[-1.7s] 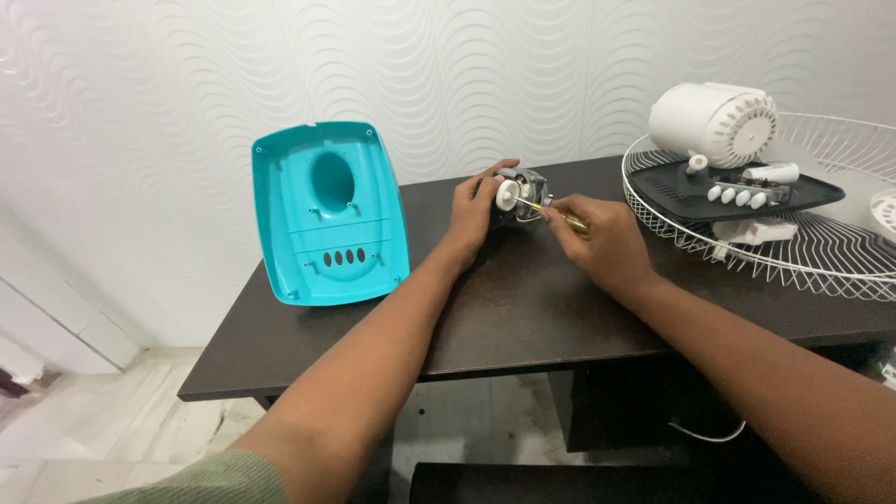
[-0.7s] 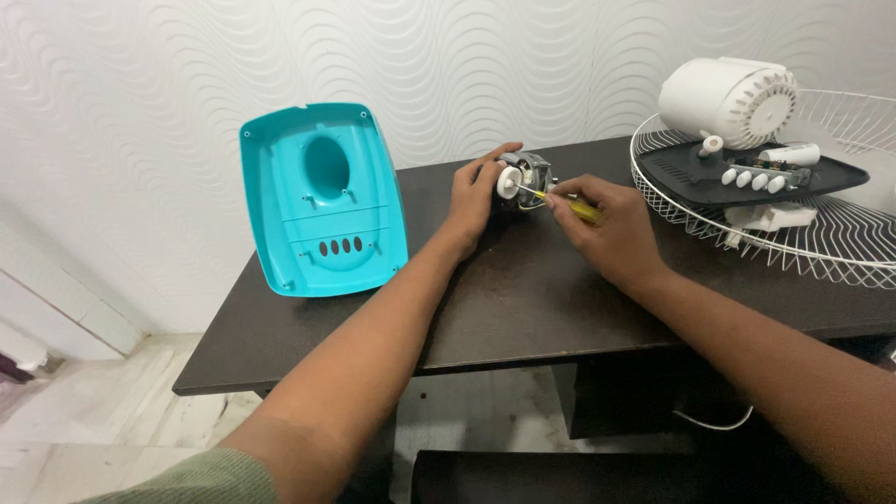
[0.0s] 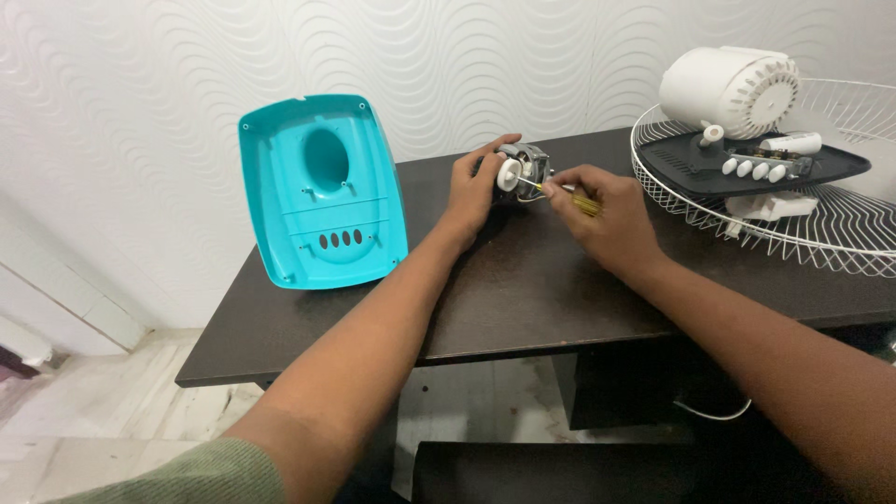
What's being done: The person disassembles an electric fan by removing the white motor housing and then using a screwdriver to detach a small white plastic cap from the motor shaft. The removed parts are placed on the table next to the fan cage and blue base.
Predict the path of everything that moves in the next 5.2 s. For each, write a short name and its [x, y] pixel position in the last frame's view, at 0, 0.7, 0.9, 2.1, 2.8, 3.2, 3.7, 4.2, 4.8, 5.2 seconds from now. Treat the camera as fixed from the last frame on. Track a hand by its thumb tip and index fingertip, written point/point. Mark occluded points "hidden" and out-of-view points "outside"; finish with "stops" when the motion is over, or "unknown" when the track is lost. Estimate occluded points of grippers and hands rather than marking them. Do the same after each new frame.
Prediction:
yellow-handled screwdriver: [560, 193] [558, 197] [558, 197] [557, 200] [550, 212] [558, 204] [559, 164] [551, 213] [526, 249] [520, 259]
small round white plastic cap: [508, 174] [509, 186] [509, 185] [512, 187] [513, 184] [515, 184] [517, 185] [522, 198] [532, 207] [538, 213]
right hand: [549, 192]/[554, 187] [553, 191]/[553, 191] [548, 201]/[549, 193] [546, 205]/[547, 197] [544, 198]/[545, 202] [557, 178]/[572, 211] [553, 185]/[561, 187] [514, 217]/[521, 179] [508, 244]/[514, 231] [498, 259]/[492, 242]

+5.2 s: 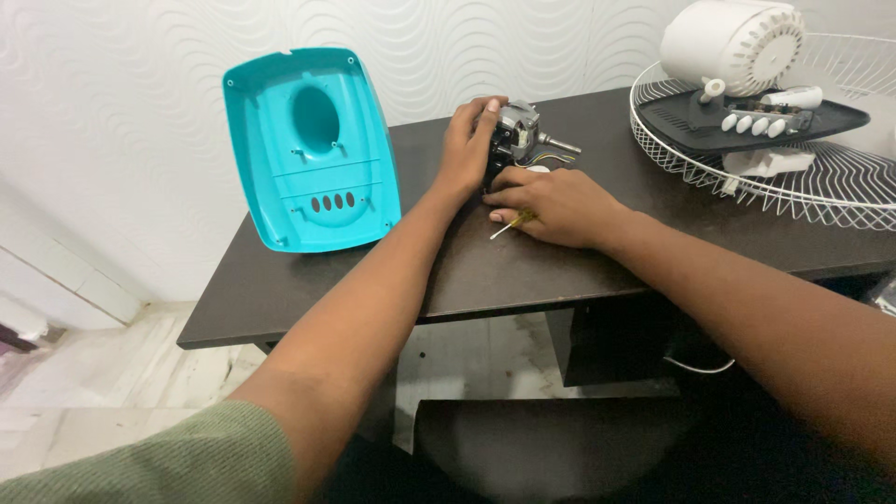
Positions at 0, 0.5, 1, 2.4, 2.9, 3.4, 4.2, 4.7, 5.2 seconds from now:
yellow-handled screwdriver: [517, 221] [515, 221] [596, 165] [622, 131] [623, 135] [618, 136] [632, 130] [680, 128] [862, 129]
small round white plastic cap: [538, 169] [538, 169] [538, 169] [569, 171] [571, 164] [571, 164] [571, 138] [621, 141] [765, 139]
left hand: [491, 106]/[502, 101] [470, 92]/[488, 92] [528, 169]/[523, 151] [571, 182]/[571, 125] [569, 175]/[572, 115] [570, 174]/[571, 117] [578, 152]/[562, 106] [610, 154]/[598, 100] [629, 165]/[624, 102]
right hand: [495, 221]/[488, 205] [495, 221]/[484, 204] [564, 190]/[565, 176] [576, 161]/[579, 148] [576, 161]/[578, 148] [577, 163]/[579, 154] [586, 136]/[581, 124] [624, 162]/[622, 138] [775, 168]/[789, 145]

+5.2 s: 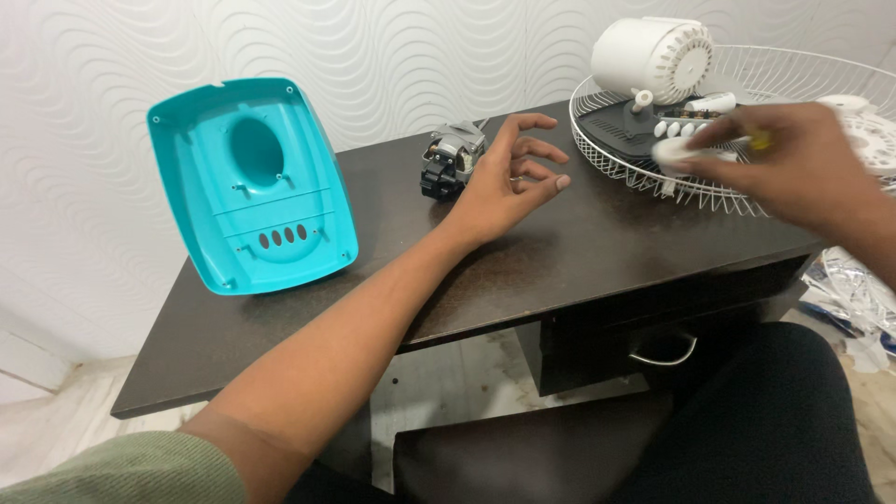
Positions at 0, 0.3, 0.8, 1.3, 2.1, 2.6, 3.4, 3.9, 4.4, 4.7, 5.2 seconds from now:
yellow-handled screwdriver: [755, 137] [855, 130] [791, 156] [662, 87] [517, 155] [518, 152] [513, 155] [519, 156] stops
metal fan motor: [452, 160] [452, 160] [452, 160] [457, 148] [466, 168] [461, 150] [468, 154] stops
small round white plastic cap: [678, 151] [775, 168] [751, 188] [740, 193] stops
left hand: [563, 183]/[552, 124] [562, 192]/[559, 139] [530, 161]/[525, 148] [481, 157]/[449, 118] [489, 204]/[463, 133] [487, 174]/[451, 121] [493, 178]/[461, 126] [496, 183]/[467, 128] [498, 180]/[465, 126] stops
right hand: [690, 176]/[699, 154] [786, 177]/[794, 166] [771, 211]/[781, 192] [665, 109]/[666, 124] [508, 157]/[511, 153] [515, 154]/[513, 150] [514, 154]/[513, 154] [520, 154]/[519, 150] stops

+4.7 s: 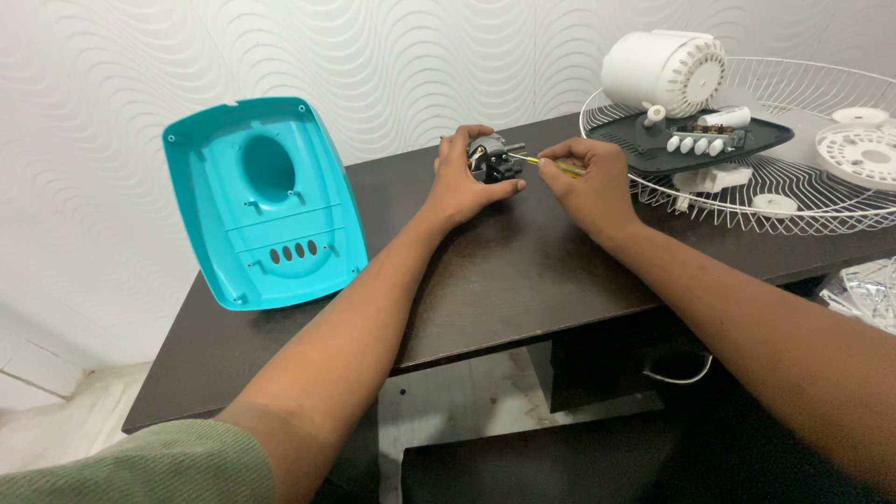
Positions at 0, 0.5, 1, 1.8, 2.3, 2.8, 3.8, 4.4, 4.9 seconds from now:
yellow-handled screwdriver: [547, 164] [546, 167] [542, 167] [539, 169] [546, 168] [543, 167] [527, 168] [520, 166] [535, 174]
right hand: [542, 163]/[542, 160] [541, 165]/[543, 162] [538, 161]/[548, 168] [530, 174]/[527, 161] [532, 168]/[531, 159] [531, 170]/[531, 158] [525, 174]/[532, 161] [536, 182]/[525, 166] [526, 174]/[539, 174]

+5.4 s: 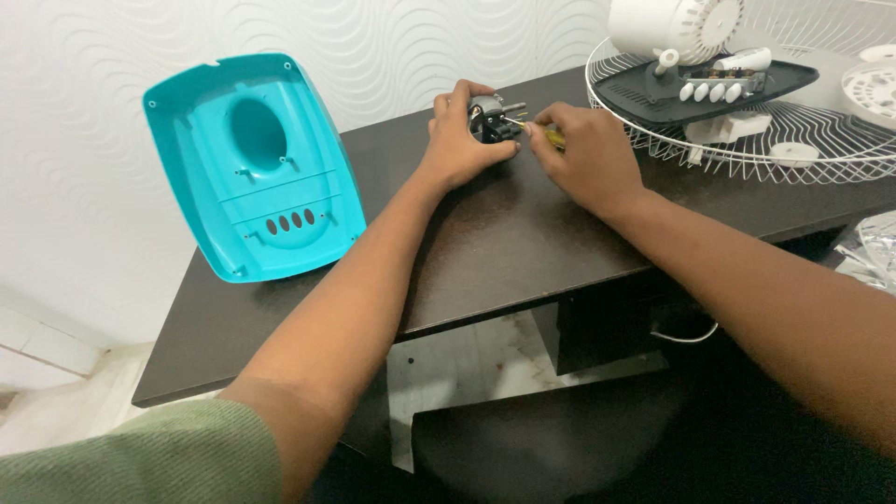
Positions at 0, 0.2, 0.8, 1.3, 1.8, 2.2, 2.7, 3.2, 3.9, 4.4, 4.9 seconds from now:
left hand: [512, 151]/[488, 93] [511, 150]/[487, 91] [512, 150]/[486, 91] [513, 150]/[488, 91] [516, 149]/[489, 92] [513, 151]/[488, 91] [516, 150]/[487, 91] [519, 148]/[490, 90] [515, 124]/[495, 91] [515, 139]/[503, 108] [518, 139]/[505, 109]

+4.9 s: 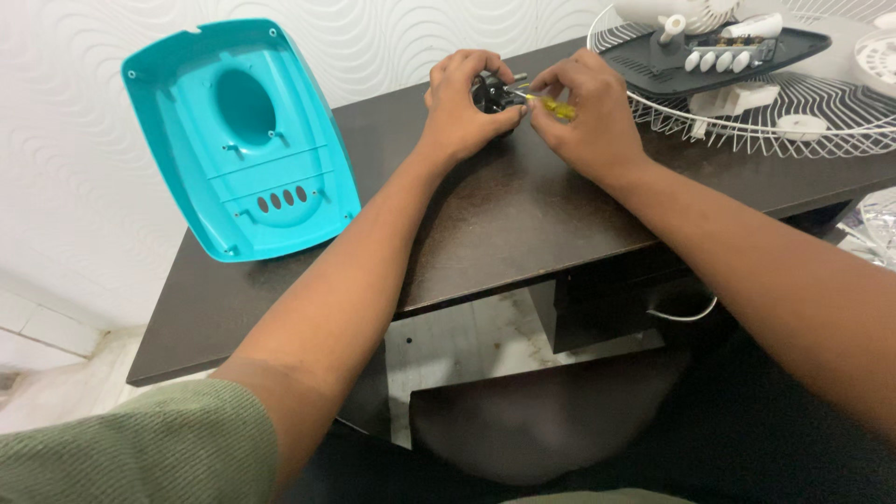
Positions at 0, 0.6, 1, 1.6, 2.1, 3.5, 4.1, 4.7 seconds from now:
left hand: [518, 115]/[504, 82] [518, 117]/[505, 85] [517, 118]/[502, 88] [518, 117]/[503, 87] [516, 116]/[503, 75] [507, 100]/[505, 86] [503, 100]/[506, 81] [476, 67]/[477, 47]

